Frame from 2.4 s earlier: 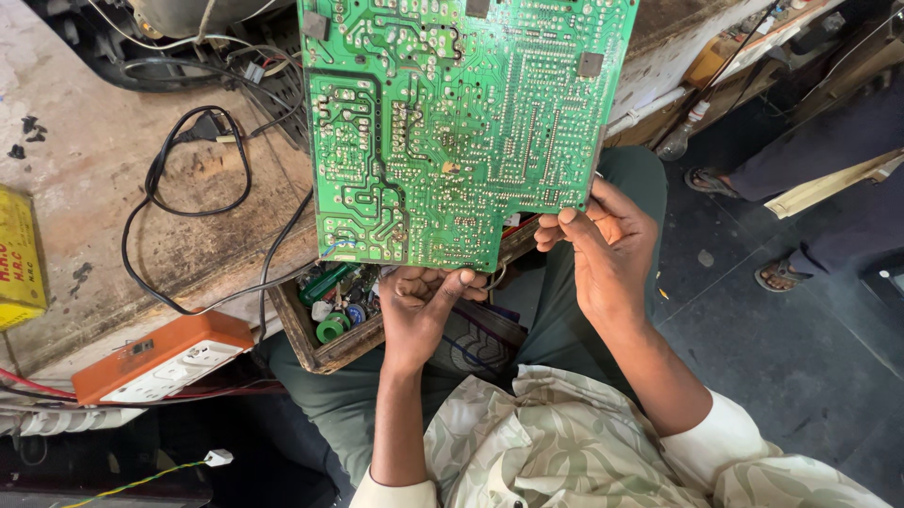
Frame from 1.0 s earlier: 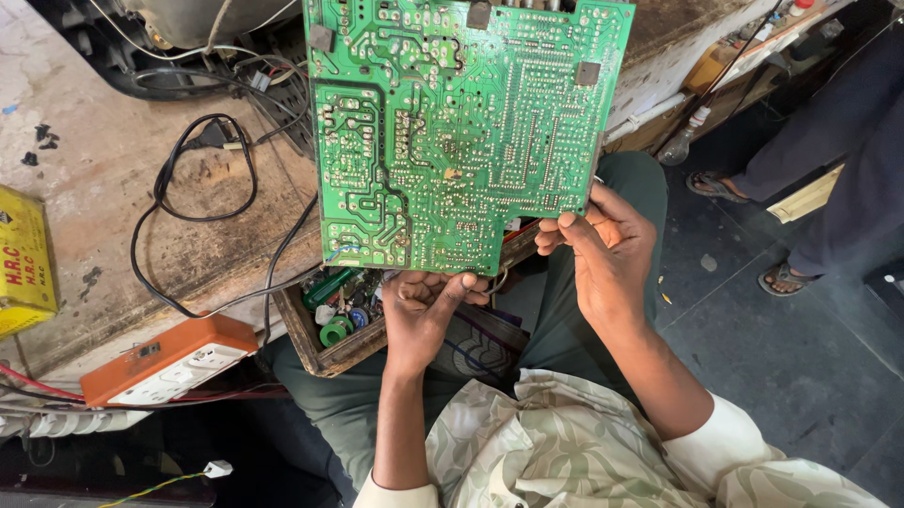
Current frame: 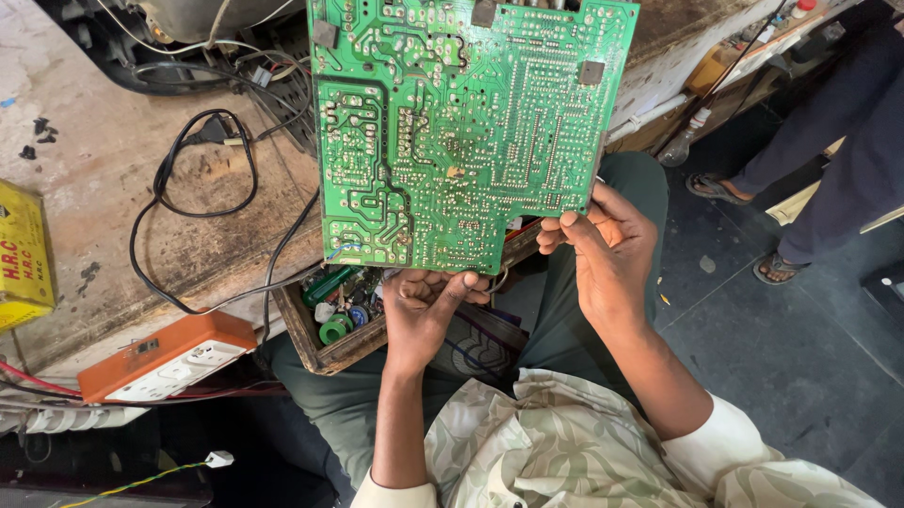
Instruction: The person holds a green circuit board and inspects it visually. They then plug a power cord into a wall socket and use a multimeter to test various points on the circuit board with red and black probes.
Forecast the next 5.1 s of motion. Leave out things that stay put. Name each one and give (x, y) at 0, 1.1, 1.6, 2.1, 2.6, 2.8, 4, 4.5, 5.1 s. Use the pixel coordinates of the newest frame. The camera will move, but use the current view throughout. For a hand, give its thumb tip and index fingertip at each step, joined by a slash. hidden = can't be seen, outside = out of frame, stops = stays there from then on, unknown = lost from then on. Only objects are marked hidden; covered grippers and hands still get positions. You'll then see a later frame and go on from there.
green circuit board: (462, 133) (464, 132) (461, 139) (459, 138) (458, 140) (460, 139) (373, 156) stops
left hand: (469, 275)/(472, 272) (472, 276)/(475, 272) (471, 279)/(474, 273) (470, 279)/(473, 272) (473, 279)/(477, 274) (472, 279)/(476, 271) (345, 283)/(367, 265) stops
right hand: (566, 215)/(561, 187) (567, 217)/(565, 181) (567, 218)/(562, 192) (569, 217)/(561, 193) (569, 220)/(564, 187) (569, 222)/(568, 184) (436, 276)/(442, 242) stops

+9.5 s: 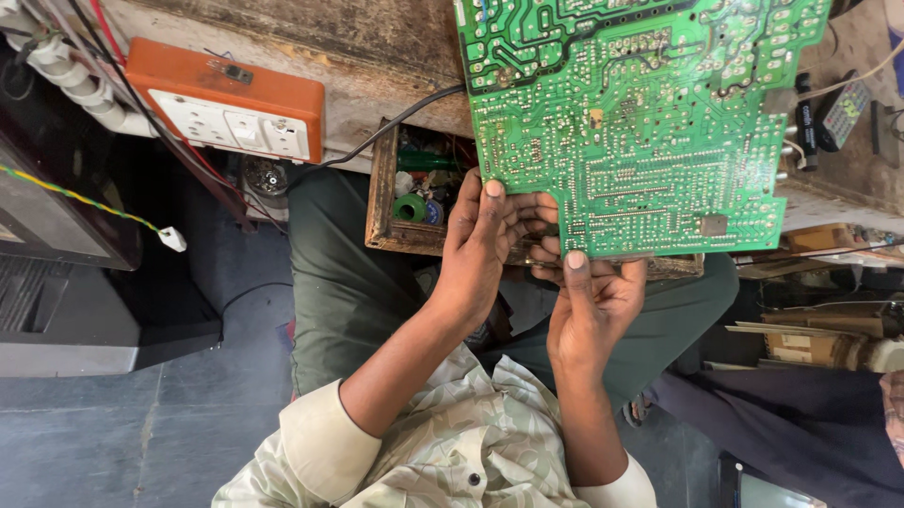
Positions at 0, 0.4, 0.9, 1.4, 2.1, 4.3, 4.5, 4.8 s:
green circuit board: (636, 113) (643, 111) (651, 109) (643, 121) (627, 133) (594, 125) stops
left hand: (492, 180)/(519, 179) (493, 181)/(520, 183) (497, 181)/(526, 181) (526, 228)/(502, 211) (532, 226)/(509, 222) unknown
right hand: (574, 249)/(597, 224) (574, 251)/(598, 226) (576, 251)/(605, 225) (594, 257)/(609, 240) (620, 262)/(611, 271) (654, 266)/(610, 270) (656, 265)/(610, 273) (643, 264)/(603, 276)

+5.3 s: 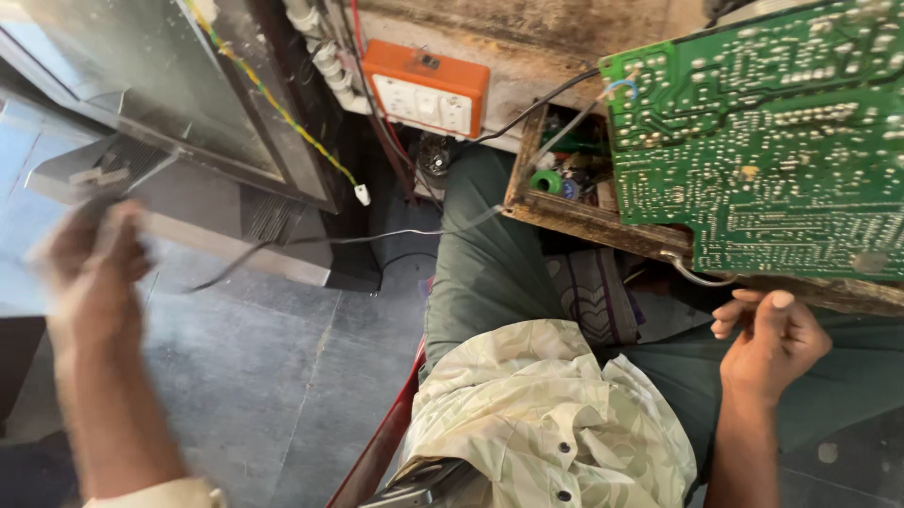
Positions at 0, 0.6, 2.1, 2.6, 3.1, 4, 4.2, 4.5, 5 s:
power cord with black plug: (102, 212) (397, 130) (394, 118) stops
red probe with lead: (374, 106) (374, 106) (374, 106) (374, 106) (374, 106) (425, 1) (418, 5) (416, 2) (390, 28)
black probe with lead: hidden hidden hidden hidden hidden (405, 12) (398, 7) (403, 9) (390, 43)
left hand: (130, 212)/(118, 194) (384, 129)/(408, 148) unknown
right hand: (780, 299)/(736, 303) (777, 314)/(741, 322) (710, 319)/(690, 320) (678, 331)/(661, 328) (680, 345)/(664, 337) (557, 32)/(565, 17) (554, 8)/outside (550, 17)/outside (540, 20)/outside

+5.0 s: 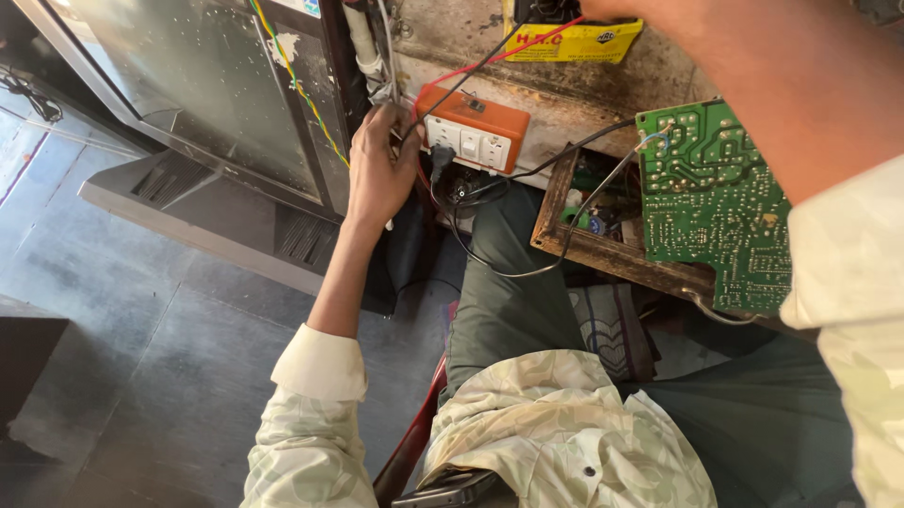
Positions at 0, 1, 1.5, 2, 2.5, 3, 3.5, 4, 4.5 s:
red probe with lead: (452, 75) (510, 215) (464, 211) (555, 305) (637, 351) (434, 302) (429, 219) (444, 245) (475, 294)
black probe with lead: (455, 87) (493, 230) (621, 412) (792, 431) (842, 420) (888, 403) (646, 71) outside (790, 206)
left hand: (419, 133)/(406, 123) (507, 268)/(520, 276) (506, 233)/(519, 247) (530, 218)/(557, 229) (509, 187)/(525, 208) (478, 168)/(497, 195) (443, 106)/(462, 131) (443, 175)/(466, 192) (547, 368)/(553, 374)
right hand: (593, 78)/(588, 56) (474, 362)/(488, 345) (632, 493)/(654, 490) outside outside outside outside outside outside

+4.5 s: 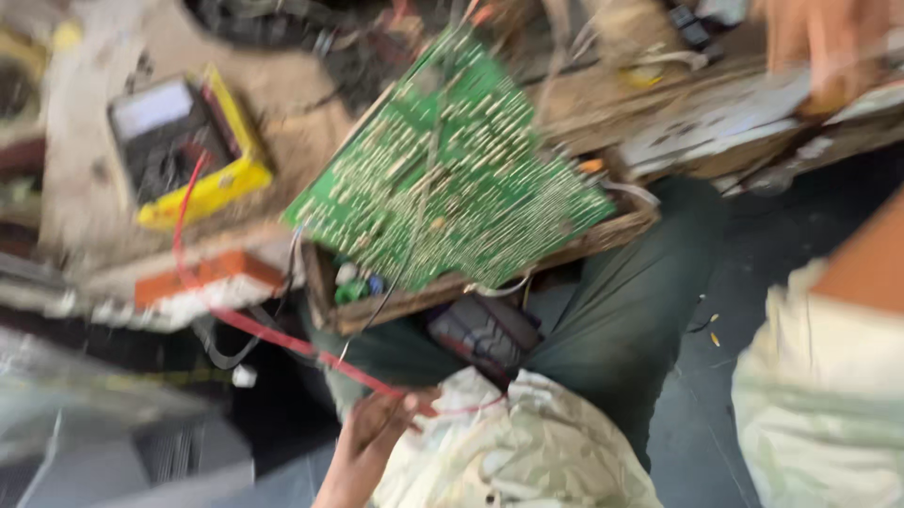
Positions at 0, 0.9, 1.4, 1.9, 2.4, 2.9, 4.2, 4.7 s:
green circuit board: (449, 181) (449, 181) (449, 181) (480, 166) (480, 163) (488, 155) (499, 145) (498, 142)
red probe with lead: (346, 370) (541, 296) (523, 312) (485, 296) (483, 307) (497, 293) (461, 313) (453, 314)
left hand: (410, 403)/(428, 398) (415, 384)/(409, 397) (427, 287)/(409, 259) (407, 259)/(423, 261) (400, 250)/(427, 239) (408, 249)/(428, 233) (407, 251)/(429, 240) (410, 249)/(433, 246)
right hand: (692, 266)/(687, 195) (557, 310)/(556, 301) (494, 305)/(490, 284) (460, 285)/(456, 268) (459, 297)/(453, 277) (472, 281)/(475, 261) (442, 284)/(437, 272) (434, 284)/(426, 272)

